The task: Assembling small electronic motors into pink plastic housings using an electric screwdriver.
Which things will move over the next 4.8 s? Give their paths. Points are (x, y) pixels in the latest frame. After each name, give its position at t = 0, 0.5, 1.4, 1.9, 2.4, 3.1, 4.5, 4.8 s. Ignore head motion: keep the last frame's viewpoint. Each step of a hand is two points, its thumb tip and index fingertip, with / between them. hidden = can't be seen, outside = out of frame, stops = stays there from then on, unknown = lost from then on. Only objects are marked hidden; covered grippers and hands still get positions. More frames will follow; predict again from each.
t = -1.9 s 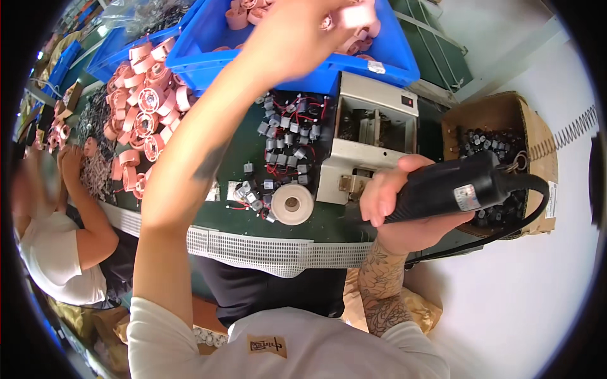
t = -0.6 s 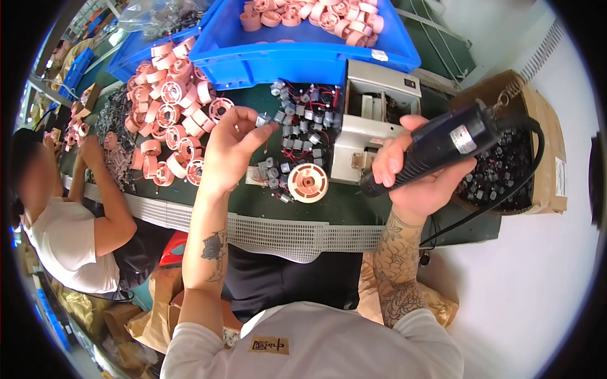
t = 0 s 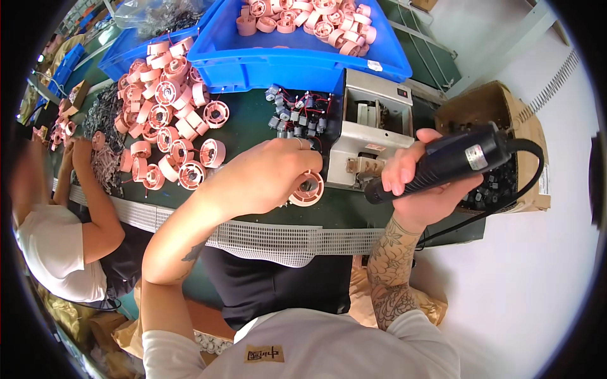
black electric screwdriver: (441, 163) (454, 165) (441, 177) (442, 166) (417, 149) (390, 158) (439, 140) (435, 104)
pink plastic housing: (305, 188) (307, 187) (307, 187) (308, 187) (304, 187) (308, 188) (225, 194) (196, 207)
small motor with wires: (305, 183) (307, 183) hidden hidden (305, 186) (307, 188) (219, 202) (192, 216)
left hand: (300, 178)/(309, 171) (305, 181)/(321, 165) (314, 185)/(316, 180) (309, 181)/(304, 176) (304, 184)/(292, 170) (306, 185)/(298, 173) (191, 198)/(217, 177) (161, 216)/(188, 198)
right hand: (486, 182)/(421, 123) (487, 203)/(428, 122) (493, 210)/(420, 133) (494, 208)/(405, 110) (471, 193)/(361, 101) (445, 191)/(327, 128) (419, 156)/(428, 116) (391, 129)/(420, 100)

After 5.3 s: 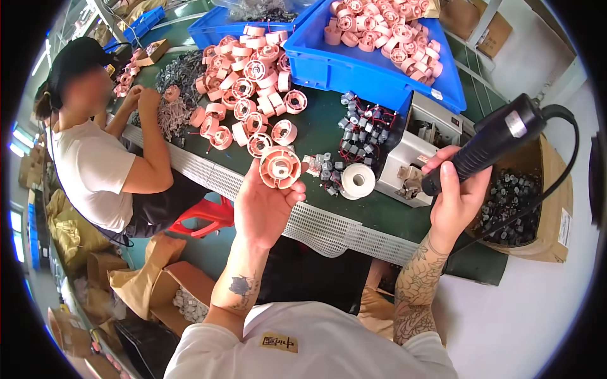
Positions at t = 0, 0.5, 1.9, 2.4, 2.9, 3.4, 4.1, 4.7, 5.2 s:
black electric screwdriver: (488, 144) (428, 119) (490, 174) (520, 142) (525, 149) (526, 126) (527, 155) (512, 147) (511, 146)
pink plastic housing: (280, 167) (362, 150) hidden hidden hidden hidden hidden hidden hidden
small motor with wires: (281, 169) (365, 155) hidden hidden hidden hidden hidden hidden hidden
pink plastic housing: hidden hidden hidden hidden hidden hidden hidden (343, 175) (363, 176)
left hand: (250, 162)/(286, 155) (327, 139)/(369, 138) (288, 89)/(285, 73) (268, 169)/(250, 149) (275, 140)/(241, 105) (311, 87)/(297, 54) (430, 79)/(434, 69) (346, 204)/(344, 179) (358, 207)/(369, 184)
right hand: (443, 163)/(468, 141) (353, 175)/(384, 122) (465, 205)/(472, 143) (553, 175)/(518, 87) (559, 183)/(525, 94) (554, 165)/(513, 83) (558, 174)/(534, 114) (560, 190)/(521, 87) (562, 176)/(519, 83)

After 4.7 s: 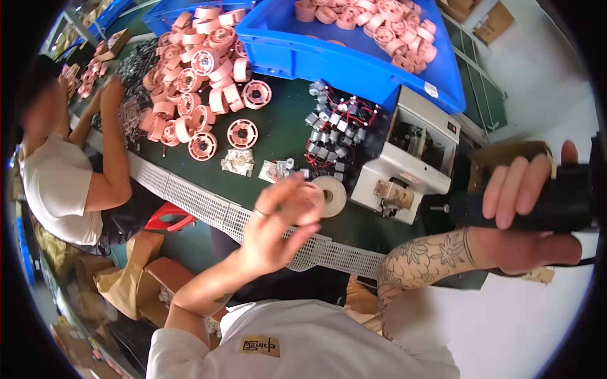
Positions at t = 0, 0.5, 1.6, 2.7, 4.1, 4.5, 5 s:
black electric screwdriver: (531, 204) (530, 200) (549, 202) (482, 218) (478, 238) (473, 241) (459, 209)
pink plastic housing: (307, 202) (334, 196) (332, 198) (333, 199) (329, 197) stops
small motor with wires: hidden hidden (338, 114) (330, 196) stops
left hand: (314, 228)/(310, 203) (329, 226)/(343, 202) (343, 116)/(341, 113) (333, 181)/(333, 174) (344, 187)/(346, 183) (323, 183)/(327, 180) (334, 192)/(335, 174)
right hand: (566, 276)/(561, 126) (574, 260)/(556, 116) (553, 241)/(546, 128) (434, 203)/(466, 170) (439, 251)/(463, 182) (436, 261)/(460, 176) (395, 207)/(433, 141)

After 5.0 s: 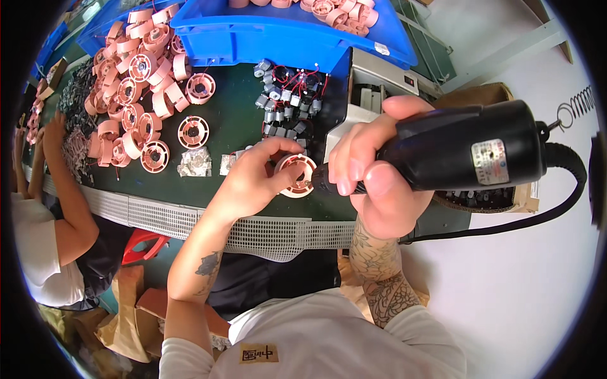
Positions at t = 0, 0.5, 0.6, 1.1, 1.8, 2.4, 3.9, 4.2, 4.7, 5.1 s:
black electric screwdriver: (446, 150) (438, 153) (438, 150) (403, 123) (440, 159) (434, 168) (432, 172) (433, 174) (434, 176) (434, 170)
pink plastic housing: (296, 175) (297, 177) (297, 176) (289, 169) (97, 60) hidden hidden hidden hidden hidden
pink housing with motor fitted: (193, 132) (193, 132) (193, 132) (193, 132) (193, 132) (193, 132) (193, 132) (193, 132) (168, 99) (151, 75)
left hand: (300, 170)/(296, 152) (304, 171)/(300, 155) (303, 171)/(299, 155) (296, 165)/(289, 146) (113, 51)/(84, 58) (167, 170)/(134, 154) (145, 100)/(121, 92) (127, 77)/(106, 69) (194, 113)/(190, 92) (205, 101)/(205, 74)
right hand: (379, 162)/(400, 89) (342, 170)/(365, 94) (330, 170)/(351, 102) (331, 154)/(344, 90) (434, 187)/(425, 124) (433, 206)/(413, 139) (417, 202)/(414, 138) (417, 202)/(408, 138) (414, 208)/(406, 145) (405, 200)/(401, 139)

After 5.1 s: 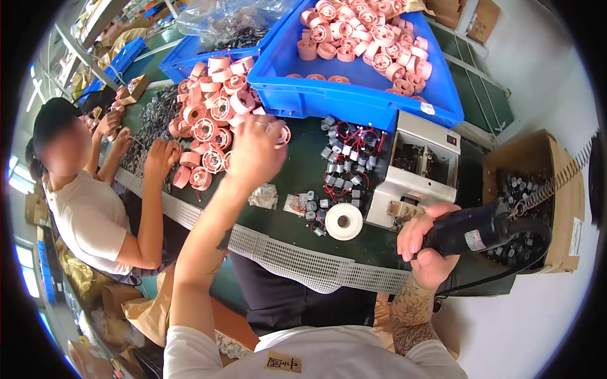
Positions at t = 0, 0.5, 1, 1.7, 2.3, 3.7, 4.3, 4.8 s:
black electric screwdriver: (465, 230) (460, 228) (475, 226) (497, 240) (492, 248) (566, 141) stops
pink housing with motor fitted: (233, 119) (219, 92) hidden hidden hidden hidden hidden hidden
left hand: (280, 147)/(281, 124) (231, 91)/(217, 76) (316, 56)/(314, 34) (363, 14)/(363, 19) (333, 79)/(328, 73) (434, 258)/(445, 227) (365, 47)/(364, 45) (359, 30)/(342, 22)
right hand: (422, 255)/(433, 200) (433, 252)/(438, 199) (447, 252)/(444, 202) (478, 272)/(463, 229) (470, 286)/(458, 249) outside (408, 25)/(414, 36) (407, 34)/(414, 47)

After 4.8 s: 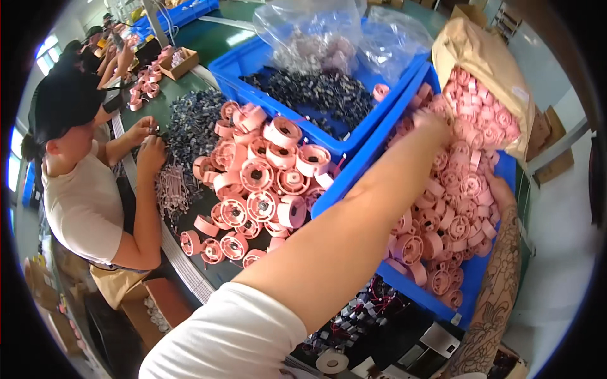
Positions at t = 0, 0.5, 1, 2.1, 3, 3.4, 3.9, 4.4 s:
left hand: (447, 139)/(433, 115) (451, 135)/(424, 120) (469, 157)/(447, 154) (416, 221)/(420, 190) (436, 174)/(431, 156) (432, 170)/(424, 159) (419, 158)/(416, 141) (435, 153)/(415, 150)
right hand: (486, 166)/(483, 177) (480, 162)/(475, 173) (482, 161)/(473, 169) (413, 237)/(420, 207) (451, 162)/(461, 132) (446, 166)/(457, 138) (425, 165)/(432, 140) (434, 164)/(444, 152)

